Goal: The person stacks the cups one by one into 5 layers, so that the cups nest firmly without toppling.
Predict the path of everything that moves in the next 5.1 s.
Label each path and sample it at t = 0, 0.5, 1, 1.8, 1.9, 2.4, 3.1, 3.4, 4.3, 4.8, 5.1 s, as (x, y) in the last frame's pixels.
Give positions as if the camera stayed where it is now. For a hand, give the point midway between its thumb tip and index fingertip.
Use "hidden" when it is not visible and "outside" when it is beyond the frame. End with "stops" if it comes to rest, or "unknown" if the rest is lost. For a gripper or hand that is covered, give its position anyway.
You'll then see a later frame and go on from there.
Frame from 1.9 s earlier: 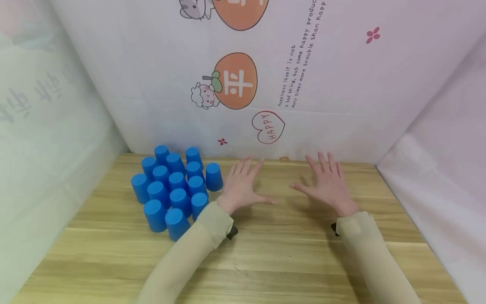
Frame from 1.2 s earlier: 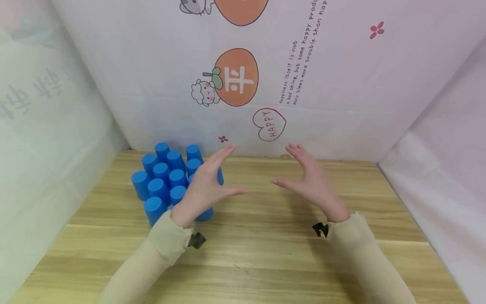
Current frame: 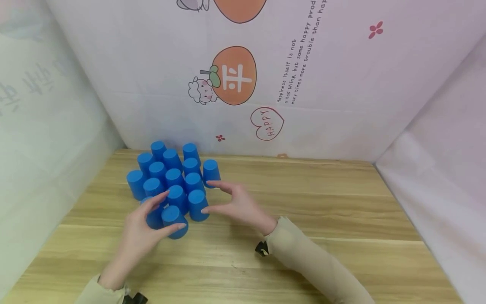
blue plastic cup: (198, 205) (198, 205) (200, 206) (237, 189) (245, 186) (282, 172) (318, 185) (327, 188) stops
blue plastic cup: (175, 222) (175, 222) (177, 222) (177, 223) (177, 223) (178, 222) (178, 222) (178, 222) (221, 210) (259, 203) (274, 197)
left hand: (180, 207) (179, 211) (182, 214) (182, 216) (182, 216) (182, 216) (182, 216) (182, 216) (227, 205) (263, 194) (281, 191)
right hand: (210, 196) (201, 198) (200, 199) (240, 182) (249, 180) (290, 166) (328, 178) (337, 180) stops

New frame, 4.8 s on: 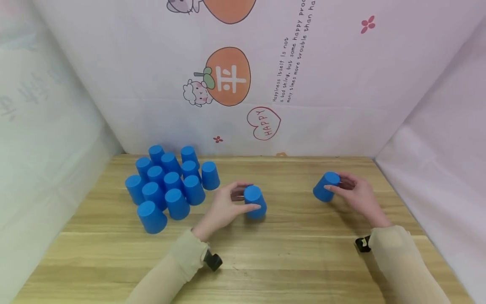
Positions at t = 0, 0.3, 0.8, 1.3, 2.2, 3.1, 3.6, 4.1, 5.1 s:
blue plastic cup: (255, 203) (271, 196) (296, 186) (303, 187) stops
left hand: (261, 194) (279, 190) (302, 180) (311, 180) (313, 176) (235, 170) (187, 185) (160, 198) (155, 207)
right hand: (336, 181) (336, 181) (335, 181) (335, 180) (336, 178) (292, 170) (250, 186) (227, 187) (211, 168)

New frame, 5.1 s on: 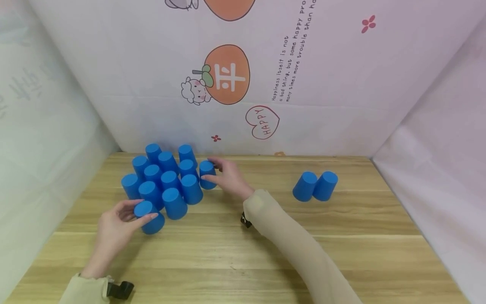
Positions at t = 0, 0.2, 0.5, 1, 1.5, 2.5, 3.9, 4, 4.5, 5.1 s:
blue plastic cup: (207, 175) (207, 175) (210, 176) (220, 167) (243, 161) (282, 181) (285, 185) stops
blue plastic cup: (149, 217) (149, 217) (149, 217) (149, 217) (149, 217) (146, 214) (219, 193) (226, 193) (249, 191) (264, 187)
left hand: (152, 207) (152, 207) (152, 207) (152, 207) (152, 207) (149, 204) (224, 185) (231, 185) (258, 182) (273, 177)
right hand: (210, 167) (210, 167) (213, 169) (222, 160) (248, 154) (288, 174) (292, 180) stops

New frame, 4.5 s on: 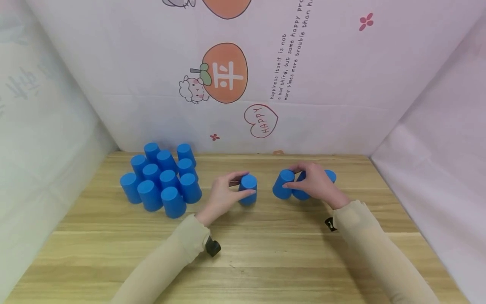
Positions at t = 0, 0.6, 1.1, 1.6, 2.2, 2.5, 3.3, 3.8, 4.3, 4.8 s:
blue plastic cup: (248, 190) (262, 185) (265, 184) (260, 184) stops
left hand: (256, 181) (272, 175) (274, 175) (262, 171) (192, 180) (174, 186) (174, 191) stops
right hand: (291, 178) (290, 178) (291, 178) (290, 179) (291, 179) (290, 179) (285, 170) (227, 180) (192, 178) (190, 180)

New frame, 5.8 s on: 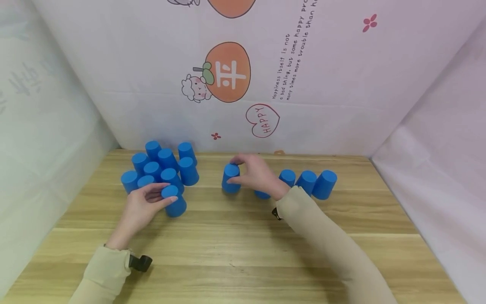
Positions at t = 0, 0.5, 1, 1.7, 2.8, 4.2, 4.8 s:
blue plastic cup: (232, 179) (242, 184) stops
blue plastic cup: (188, 171) (188, 171) (188, 171) (188, 171) (188, 173) (218, 144) (268, 141)
right hand: (234, 172) (245, 178) (247, 173) (201, 160) (192, 168) (224, 141) (276, 137)

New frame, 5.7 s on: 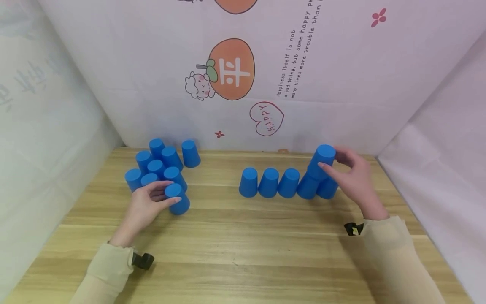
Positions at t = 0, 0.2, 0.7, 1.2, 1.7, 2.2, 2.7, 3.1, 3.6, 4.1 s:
blue plastic cup: (177, 199) (177, 199) (184, 193) (216, 162) (246, 142) (261, 157) (260, 162) stops
left hand: (180, 190) (180, 191) (188, 188) (221, 156) (251, 136) (268, 151) (267, 156) (266, 156) (246, 155) (195, 166)
right hand: (330, 156) (336, 157) (340, 160) (340, 160) (340, 160) (340, 161) (340, 162) (341, 162) (350, 149) (311, 158)

